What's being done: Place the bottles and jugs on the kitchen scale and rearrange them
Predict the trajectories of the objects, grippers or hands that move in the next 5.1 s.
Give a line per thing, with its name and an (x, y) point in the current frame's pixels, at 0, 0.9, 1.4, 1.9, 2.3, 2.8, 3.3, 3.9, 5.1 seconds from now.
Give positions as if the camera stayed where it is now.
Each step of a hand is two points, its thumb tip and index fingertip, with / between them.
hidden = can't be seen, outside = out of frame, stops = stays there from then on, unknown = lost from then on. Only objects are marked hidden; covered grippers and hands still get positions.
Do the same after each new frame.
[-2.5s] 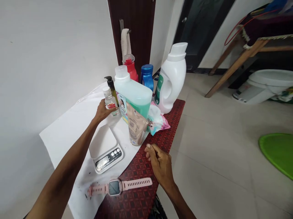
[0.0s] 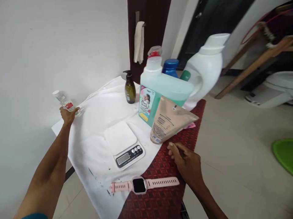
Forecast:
beige squeeze tube: (168, 122) (153, 122) (110, 121) (112, 120) (95, 121) (48, 105) (53, 103) (58, 102) (58, 102)
translucent jug of green detergent: (163, 92) (163, 92) (163, 92) (163, 92) (163, 92) (163, 92) (163, 92) (164, 92) (104, 112)
right hand: (168, 142)/(168, 152) (175, 145)/(173, 155) (172, 144)/(170, 154) (170, 143)/(168, 151) (169, 143)/(168, 151) (167, 142)/(168, 150) (170, 141)/(169, 152) (175, 143)/(173, 154) (173, 143)/(172, 153)

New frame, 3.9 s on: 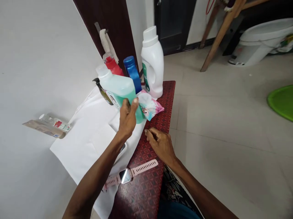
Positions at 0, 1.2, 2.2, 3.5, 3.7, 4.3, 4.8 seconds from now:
translucent jug of green detergent: (120, 92) (77, 123) (79, 125) (60, 115) stops
dark olive pump bottle: (103, 92) (103, 92) (103, 92) (103, 92) (103, 92) (100, 96) (86, 129)
left hand: (137, 98)/(136, 105) (27, 136)/(60, 143) (52, 141)/(67, 147) (51, 112)/(53, 121) (81, 102)/(67, 102) (105, 94)/(98, 94) (97, 133)/(89, 122)

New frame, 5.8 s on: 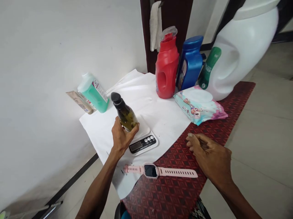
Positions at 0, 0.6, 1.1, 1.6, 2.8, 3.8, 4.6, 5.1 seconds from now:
dark olive pump bottle: (125, 114) (85, 108) (93, 100) (93, 100) (93, 100) (93, 100) (93, 100) hidden
red detergent jug: (167, 66) (167, 66) (167, 66) (168, 63) (116, 101) (118, 111) (100, 107) (90, 109)
left hand: (137, 124)/(126, 119) (95, 112)/(88, 113) (99, 106)/(82, 104) (187, 68)/(173, 78) (114, 104)/(105, 120) (104, 126)/(107, 125) (92, 111)/(92, 124) (87, 110)/(89, 121)
right hand: (188, 134)/(187, 143) (187, 134)/(187, 145) (190, 133)/(192, 147) (196, 133)/(197, 147) (192, 134)/(192, 146) (189, 134)/(188, 143) (186, 134)/(186, 142) (187, 133)/(187, 144)

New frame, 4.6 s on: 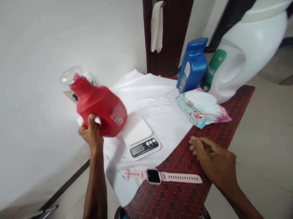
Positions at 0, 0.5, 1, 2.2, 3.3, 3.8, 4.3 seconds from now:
red detergent jug: (101, 108) (89, 109) stops
pink wet wipes pack: (202, 108) (202, 108) (202, 108) (138, 118) (137, 116) (125, 99) (137, 97)
left hand: (92, 113)/(92, 127) (85, 111)/(87, 123) (145, 95)/(119, 89) (134, 127)/(125, 110) (135, 114)/(124, 106) (121, 97)/(111, 93) (216, 63)/(193, 65)
right hand: (190, 138)/(189, 146) (190, 137)/(190, 148) (196, 137)/(195, 149) (196, 139)/(192, 148) (195, 138)/(193, 149) (200, 138)/(199, 150) (200, 138)/(200, 151)

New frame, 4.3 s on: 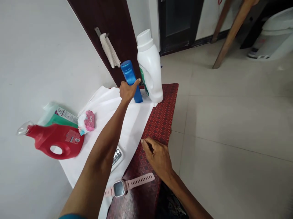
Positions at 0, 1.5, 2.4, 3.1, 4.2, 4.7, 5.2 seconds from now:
blue plastic bottle: (132, 82) (82, 139) (83, 118) (86, 110) stops
large white detergent jug: (150, 68) (150, 68) (150, 68) (150, 68) (134, 91) (67, 126) (71, 137)
left hand: (140, 80)/(131, 82) (84, 148)/(75, 140) (83, 118)/(77, 123) (91, 104)/(80, 106) (121, 88)/(118, 106) (45, 138)/(49, 155) (55, 145)/(59, 159)

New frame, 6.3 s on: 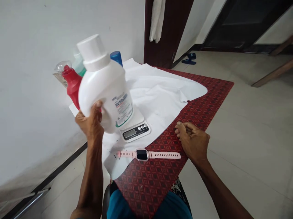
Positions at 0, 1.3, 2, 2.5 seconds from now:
blue plastic bottle: (116, 58) (116, 58) (115, 75) hidden
large white detergent jug: (104, 90) (93, 99) stops
left hand: (99, 96)/(94, 111) (92, 109)/(80, 110) (109, 126)/(108, 136) (111, 129)/(111, 136)
right hand: (177, 121)/(175, 129) (167, 115)/(171, 122) (112, 79)/(118, 73) unknown

